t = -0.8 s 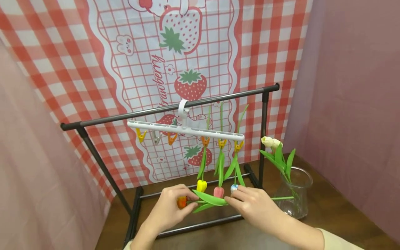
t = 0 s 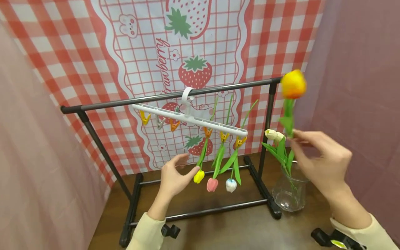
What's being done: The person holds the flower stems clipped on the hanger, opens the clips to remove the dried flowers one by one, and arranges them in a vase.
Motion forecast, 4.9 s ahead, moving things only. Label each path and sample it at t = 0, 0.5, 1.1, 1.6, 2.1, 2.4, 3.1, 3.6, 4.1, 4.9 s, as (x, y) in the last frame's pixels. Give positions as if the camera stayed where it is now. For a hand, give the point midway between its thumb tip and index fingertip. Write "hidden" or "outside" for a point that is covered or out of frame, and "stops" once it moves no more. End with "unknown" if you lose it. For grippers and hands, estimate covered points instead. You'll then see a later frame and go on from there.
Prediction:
orange-yellow tulip: (289, 122) (307, 120) (296, 138) (290, 146) (286, 156) stops
yellow tulip: (204, 152) (202, 153) (200, 153) (200, 153) (201, 155) (204, 153) (207, 155) (206, 155) (209, 156) (207, 159)
left hand: (199, 160) (208, 161) (205, 162) (206, 162) (207, 164) (208, 164) (211, 165) (212, 165) (215, 167) (216, 171)
right hand: (295, 134) (307, 133) (299, 150) (297, 158) (304, 149) (293, 139) (244, 139) (216, 142) (213, 131) (210, 130)

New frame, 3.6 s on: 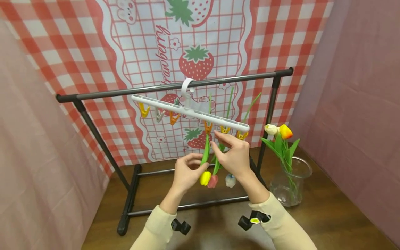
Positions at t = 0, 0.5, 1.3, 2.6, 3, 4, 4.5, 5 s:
yellow tulip: (206, 151) (208, 153) (208, 157) (183, 183) (181, 185) (194, 183) (198, 174) (217, 158)
left hand: (211, 160) (214, 162) (215, 166) (180, 195) (177, 193) (184, 187) (187, 176) (189, 168)
right hand: (216, 137) (213, 126) (210, 125) (215, 125) (237, 125) (216, 178) (224, 170) (245, 158)

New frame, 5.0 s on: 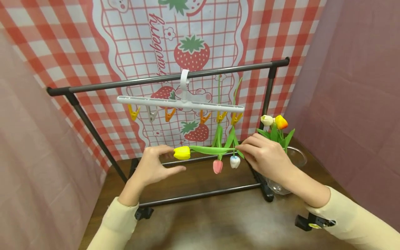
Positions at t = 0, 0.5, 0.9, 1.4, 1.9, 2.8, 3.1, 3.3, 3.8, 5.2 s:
yellow tulip: (214, 150) (264, 105) (291, 92) (294, 95) (294, 110) (288, 127) (287, 130) (285, 144) (296, 157) (296, 157)
left hand: (187, 161) (197, 153) (200, 152) (208, 146) (214, 141) (220, 138) (220, 137) (222, 137) (220, 135) (224, 145)
right hand: (242, 150) (282, 117) (297, 110) (300, 114) (299, 125) (292, 140) (291, 142) (293, 141) (311, 127) (228, 119)

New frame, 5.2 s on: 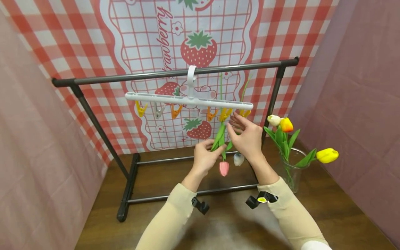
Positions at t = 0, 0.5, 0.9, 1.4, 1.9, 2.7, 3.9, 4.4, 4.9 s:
pink tulip: (221, 138) (222, 139) (222, 140) (215, 144) (198, 157) (183, 170) (201, 164) stops
left hand: (228, 144) (229, 147) (230, 148) (222, 152) (200, 164) (178, 174) (195, 165) (198, 165) (199, 164)
right hand: (233, 118) (230, 112) (231, 112) (230, 112) (229, 114) (233, 116) (215, 167) (217, 166) (218, 167)

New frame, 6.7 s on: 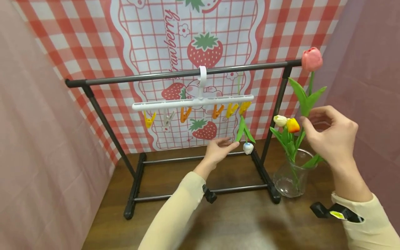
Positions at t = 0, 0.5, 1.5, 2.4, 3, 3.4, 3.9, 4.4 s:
pink tulip: (306, 106) (310, 112) (302, 132) (303, 141) (303, 147) stops
white and blue tulip: (242, 126) (247, 128) (245, 132) (248, 135) (249, 139) (249, 139) (252, 142) (240, 155)
left hand: (238, 140) (252, 142) (244, 144) (247, 148) (250, 153) (251, 155) (252, 158) (231, 165)
right hand: (308, 115) (312, 120) (311, 130) (282, 118) (264, 120) (257, 118) (257, 118) (261, 119)

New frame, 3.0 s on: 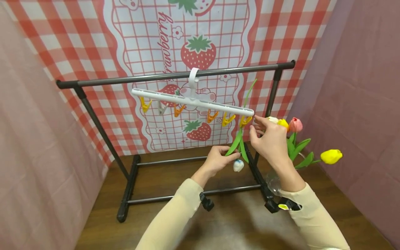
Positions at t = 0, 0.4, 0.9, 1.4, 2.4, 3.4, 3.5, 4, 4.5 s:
white and blue tulip: (239, 139) (239, 139) (241, 143) (228, 155) (205, 165) (209, 161) (208, 161) (210, 162) (217, 153)
white hanger with colored clips: (193, 102) (193, 102) (195, 102) (198, 102) (203, 102) stops
left hand: (243, 154) (244, 155) (245, 158) (225, 166) (195, 169) (198, 163) (199, 163) (200, 162) (200, 152)
right hand: (256, 121) (250, 120) (249, 119) (253, 120) (258, 125) (221, 161) (221, 162) (223, 163) (230, 155)

